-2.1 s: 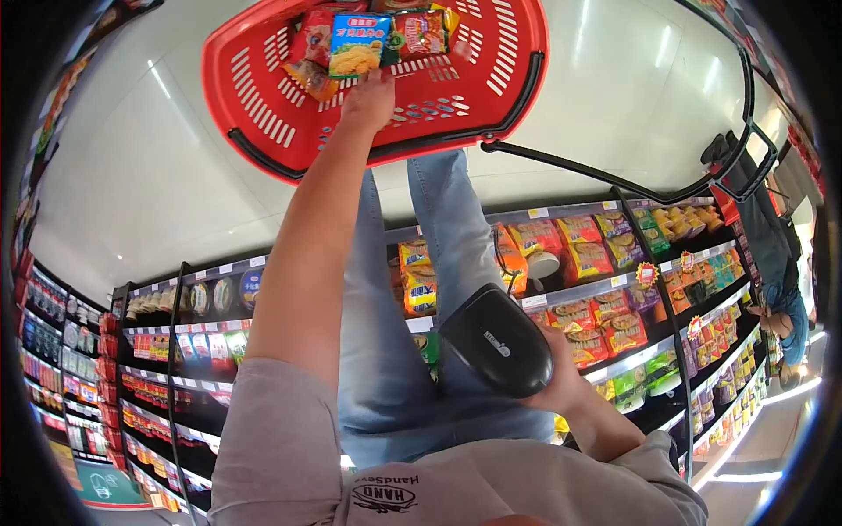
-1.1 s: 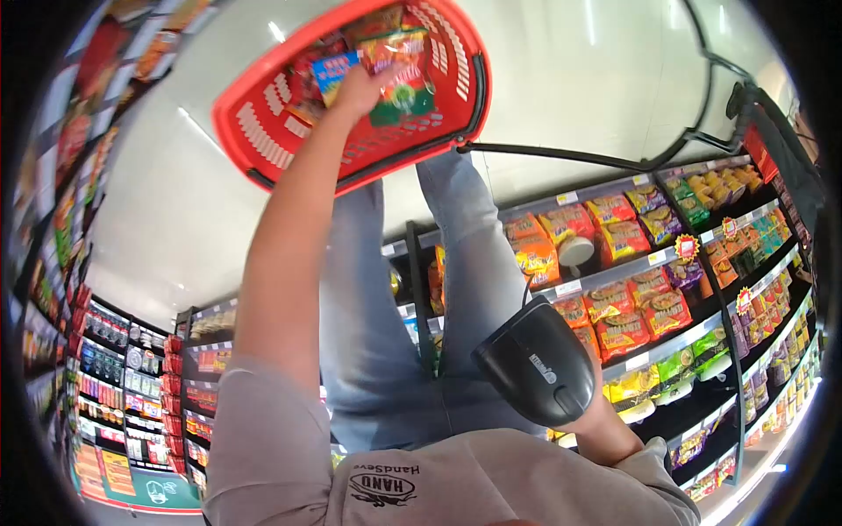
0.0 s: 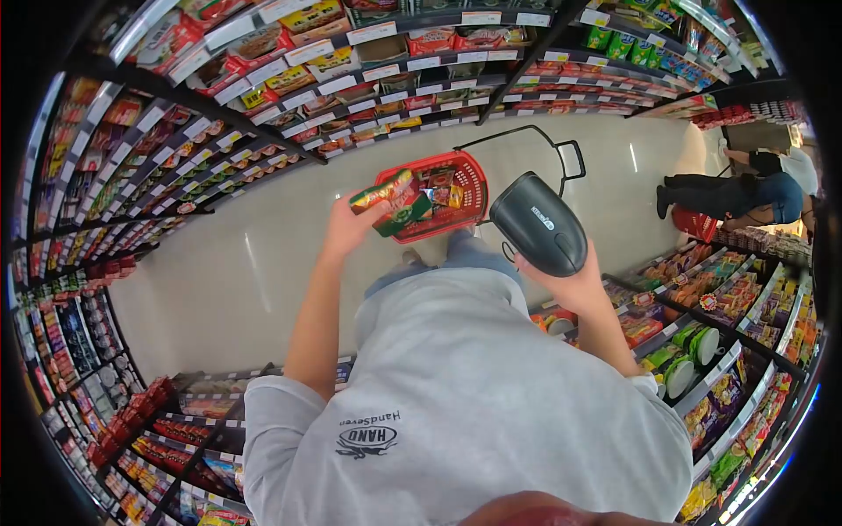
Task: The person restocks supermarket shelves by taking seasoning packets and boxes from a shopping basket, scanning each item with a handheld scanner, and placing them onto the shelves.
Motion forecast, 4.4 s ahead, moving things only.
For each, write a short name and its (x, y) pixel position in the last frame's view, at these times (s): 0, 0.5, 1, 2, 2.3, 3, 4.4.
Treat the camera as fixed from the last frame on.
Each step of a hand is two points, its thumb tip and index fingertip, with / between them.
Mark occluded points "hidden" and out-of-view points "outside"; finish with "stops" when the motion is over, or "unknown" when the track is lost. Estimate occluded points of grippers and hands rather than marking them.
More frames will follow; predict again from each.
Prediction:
black handheld barcode scanner: (539, 224) (495, 277) (480, 286) (372, 334) (379, 352) (463, 295) (639, 180)
red and green seasoning packet: (392, 201) (360, 220) (334, 263) (252, 312) (279, 317) (358, 216) (467, 94)
left hand: (389, 205)/(382, 195) (339, 225)/(331, 206) (269, 251)/(288, 235) (298, 310)/(312, 324) (294, 304)/(309, 310) (346, 258)/(344, 233) (463, 129)/(457, 128)
right hand: (518, 263)/(525, 235) (470, 319)/(479, 287) (450, 336)/(458, 293) (392, 369)/(380, 341) (398, 383)/(379, 352) (463, 338)/(458, 298) (632, 210)/(632, 186)

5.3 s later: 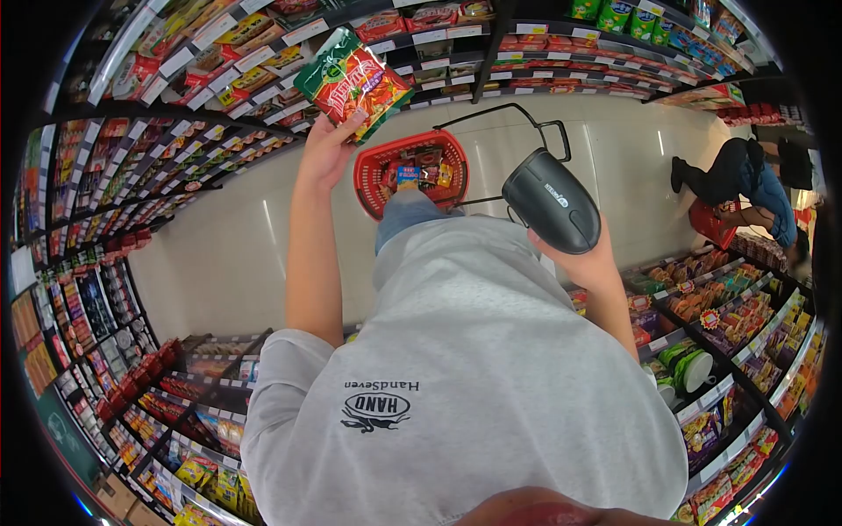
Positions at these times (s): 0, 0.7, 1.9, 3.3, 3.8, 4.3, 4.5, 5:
black handheld barcode scanner: (553, 201) (549, 203) (541, 200) (515, 191) (501, 191) (489, 192) (491, 179) (430, 179)
red and green seasoning packet: (354, 85) (336, 75) outside hidden hidden hidden hidden hidden
left hand: (357, 111)/(355, 103) (335, 82)/(339, 81) outside outside unknown
right hand: (532, 239)/(538, 210) (528, 240)/(536, 208) (527, 236)/(534, 210) (508, 225)/(513, 201) unknown

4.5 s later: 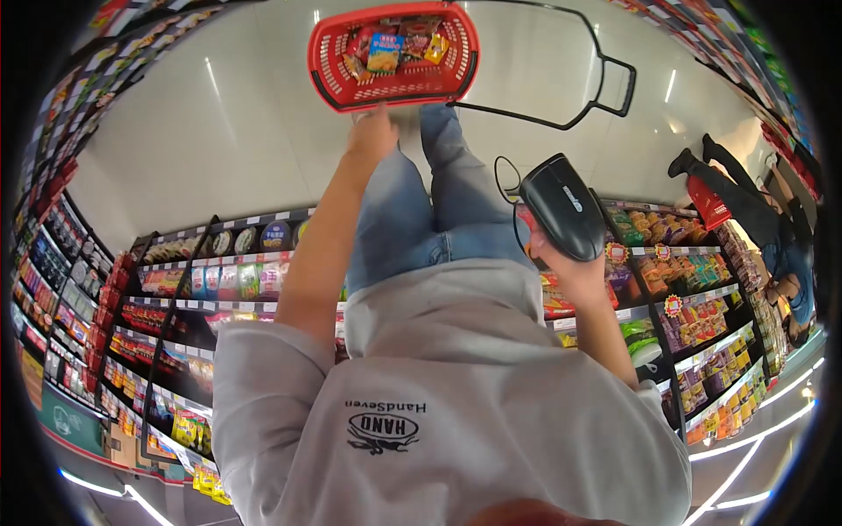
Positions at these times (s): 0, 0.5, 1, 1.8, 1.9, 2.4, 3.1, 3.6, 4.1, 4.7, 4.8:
black handheld barcode scanner: (563, 206) (433, 93) (398, 104) (394, 98) (380, 111) (457, 365) (327, 422) (286, 427) (292, 469) (446, 434) (477, 407)
blue frying mix box: (384, 51) (384, 51) (385, 54) (377, 46) (363, 51) (273, 170) (179, 340) (164, 357) (167, 405) (222, 322) (254, 267)
left hand: (390, 124)/(379, 101) (368, 101)/(368, 102) (373, 63)/(356, 54) (390, 69)/(354, 46) (380, 78)/(341, 55) (311, 194)/(252, 142) (215, 368)/(161, 292) (191, 381)/(144, 323) (207, 411)/(147, 385) (258, 315)/(215, 265) (289, 264)/(260, 207)
right hand: (529, 243)/(539, 214) (413, 110)/(418, 102) (383, 116)/(386, 109) (389, 113)/(396, 94) (382, 139)/(380, 109) (426, 388)/(435, 365) (322, 425)/(323, 415) (299, 437)/(292, 425) (301, 471)/(297, 461) (416, 444)/(417, 426) (444, 425)/(445, 405)

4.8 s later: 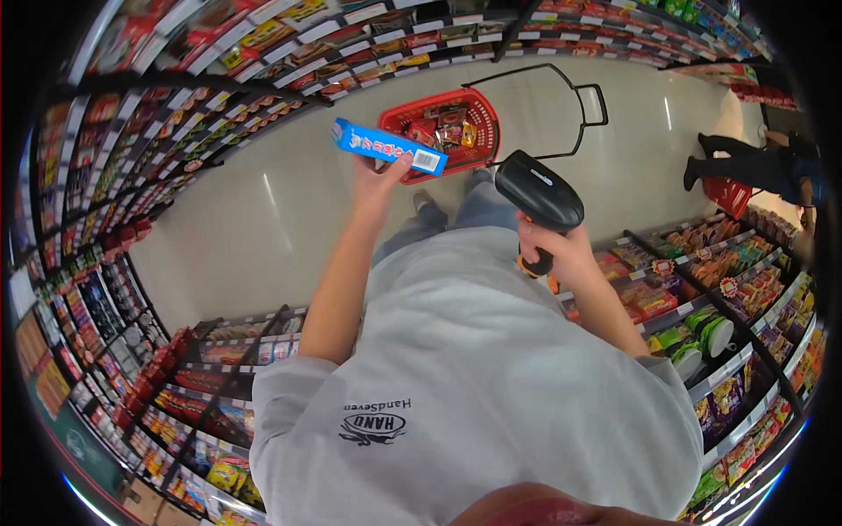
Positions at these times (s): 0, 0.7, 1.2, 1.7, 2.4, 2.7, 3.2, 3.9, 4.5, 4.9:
black handheld barcode scanner: (539, 192) (560, 175) (553, 176) (553, 180) (548, 173) (520, 174) (469, 161) (457, 185) (561, 94) (533, 92)
blue frying mix box: (389, 146) (465, 22) (470, 8) (458, 5) hidden hidden hidden hidden hidden hidden
yellow rice flour packet: (408, 160) (408, 160) (408, 160) (408, 160) (408, 160) (408, 161) (409, 162) (412, 166) (407, 125) (331, 136)
left hand: (407, 156)/(388, 139) (485, 29)/(475, 22) (491, 9)/(479, 2) (486, 2)/outside (489, 25)/(470, 13) (445, 120)/(441, 120) (422, 159)/(409, 158) (416, 150)/(413, 154) (400, 124)/(404, 101) (313, 152)/(314, 141)
right hand: (526, 230)/(521, 216) (558, 187)/(556, 181) (553, 185)/(549, 182) (552, 191)/(549, 186) (548, 181)/(544, 180) (520, 181)/(519, 182) (461, 169)/(462, 169) (449, 193)/(453, 192) (544, 120)/(545, 112) (507, 132)/(509, 113)

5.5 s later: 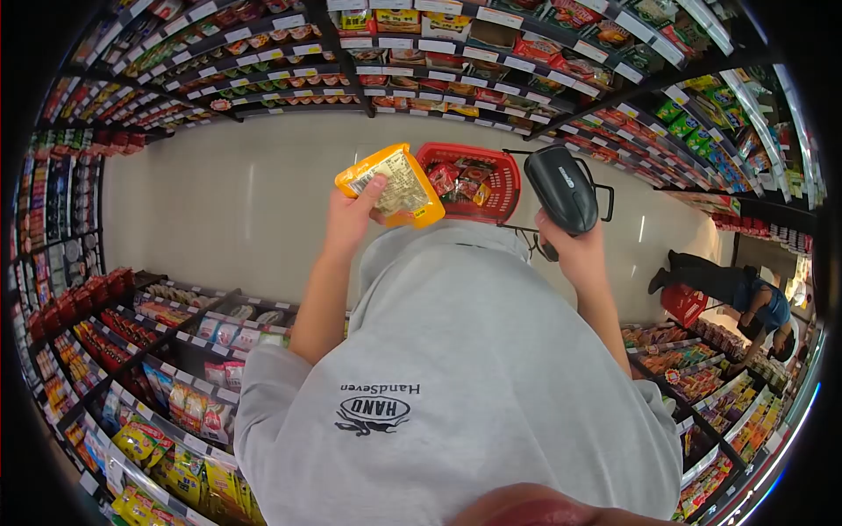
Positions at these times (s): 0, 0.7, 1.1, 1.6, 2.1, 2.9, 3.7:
black handheld barcode scanner: (562, 189) (534, 200) (539, 204) (540, 203) (441, 239) (524, 166) (536, 173)
yellow rice flour packet: (391, 187) (331, 219) (341, 196) (372, 201) (360, 177) (444, 179) (462, 159)
left hand: (381, 175)/(386, 173) (333, 203)/(333, 199) (307, 198)/(298, 200) (356, 211)/(354, 182) (358, 192)/(369, 174) (436, 214)/(442, 168) (464, 180)/(465, 180)
right hand: (539, 221)/(543, 207) (512, 232)/(517, 214) (516, 236)/(521, 218) (517, 238)/(520, 217) (452, 278)/(447, 247) (473, 179)/(483, 144) (510, 187)/(517, 177)

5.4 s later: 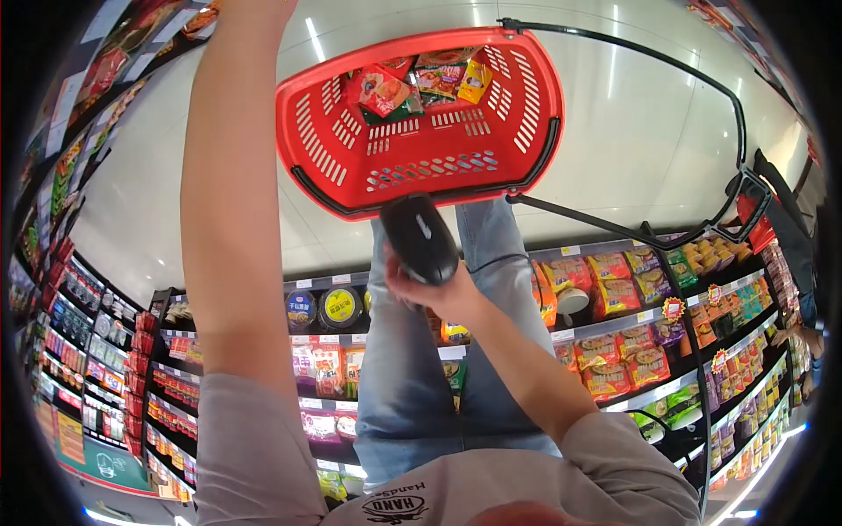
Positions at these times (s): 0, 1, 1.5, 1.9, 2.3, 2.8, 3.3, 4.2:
black handheld barcode scanner: (420, 238) (481, 182) (472, 232) (668, 448) outside outside outside outside
green and orange chili powder packet: (445, 57) (460, 57) (441, 107) (448, 334) outside outside outside outside
left hand: outside (460, 71)/(431, 65) (438, 129)/(432, 118) (455, 329)/(447, 283) outside/(417, 517) outside outside outside
right hand: (391, 288)/(387, 254) (457, 212)/(460, 199) (465, 282)/(461, 242) (622, 478)/(633, 459) outside outside outside outside

